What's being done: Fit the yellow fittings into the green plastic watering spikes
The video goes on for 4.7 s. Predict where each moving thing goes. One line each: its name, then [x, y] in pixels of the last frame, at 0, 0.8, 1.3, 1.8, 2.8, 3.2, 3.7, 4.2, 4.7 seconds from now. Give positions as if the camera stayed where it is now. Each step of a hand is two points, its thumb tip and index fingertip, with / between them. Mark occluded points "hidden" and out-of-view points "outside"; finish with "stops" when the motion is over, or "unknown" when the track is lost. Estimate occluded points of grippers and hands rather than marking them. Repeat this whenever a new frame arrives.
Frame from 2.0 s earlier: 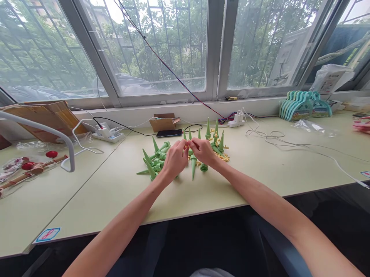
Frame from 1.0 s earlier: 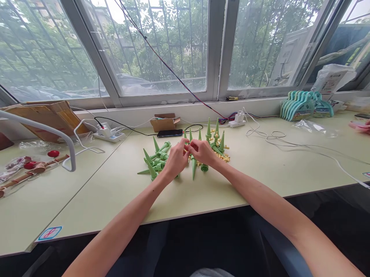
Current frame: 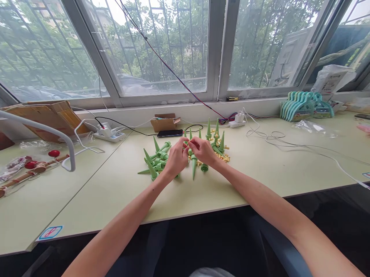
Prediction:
green plastic watering spike: [194, 166] [194, 166] [195, 165] [195, 162] [192, 152] [189, 148] stops
left hand: [187, 148]/[190, 142] [197, 160]/[196, 158] [199, 165]/[198, 162] [198, 166]/[198, 163] [195, 156]/[195, 145] [192, 151]/[190, 140] [190, 149]/[187, 139] stops
right hand: [189, 143]/[190, 148] [194, 138]/[195, 142] [193, 139]/[194, 143] [192, 140]/[193, 144] [199, 136]/[197, 139] [195, 139]/[192, 142] stops

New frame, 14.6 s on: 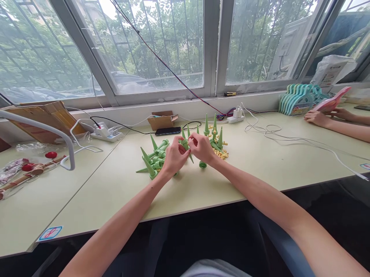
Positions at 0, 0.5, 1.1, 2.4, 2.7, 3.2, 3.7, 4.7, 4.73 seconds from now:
green plastic watering spike: [187, 147] [185, 145] [184, 144] [184, 144] [184, 143] [182, 142] [182, 139] stops
left hand: [191, 150]/[186, 141] [188, 148]/[184, 139] [187, 147]/[183, 139] [188, 147]/[183, 139] [188, 148]/[184, 139] [185, 145]/[182, 136] [185, 142]/[185, 133] stops

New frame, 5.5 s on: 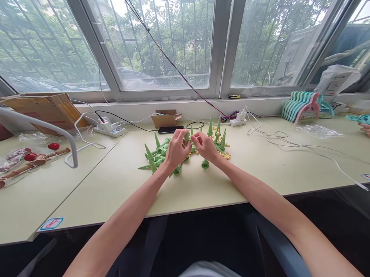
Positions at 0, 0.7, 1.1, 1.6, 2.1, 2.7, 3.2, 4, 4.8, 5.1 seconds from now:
left hand: [189, 141]/[190, 134] [190, 141]/[191, 135] [190, 143]/[191, 136] [189, 142]/[189, 135] [190, 142]/[191, 135] [188, 140]/[193, 137] [194, 144]/[193, 143] [194, 143]/[195, 144] [196, 141]/[193, 144] [196, 142]/[192, 145]
right hand: [191, 136]/[194, 142] [190, 138]/[195, 145] [191, 136]/[199, 147] [191, 137]/[193, 142] [191, 137]/[195, 145] [193, 134]/[198, 145] [192, 135]/[200, 150] [193, 134]/[201, 149] [193, 135]/[197, 148] [193, 134]/[197, 148]

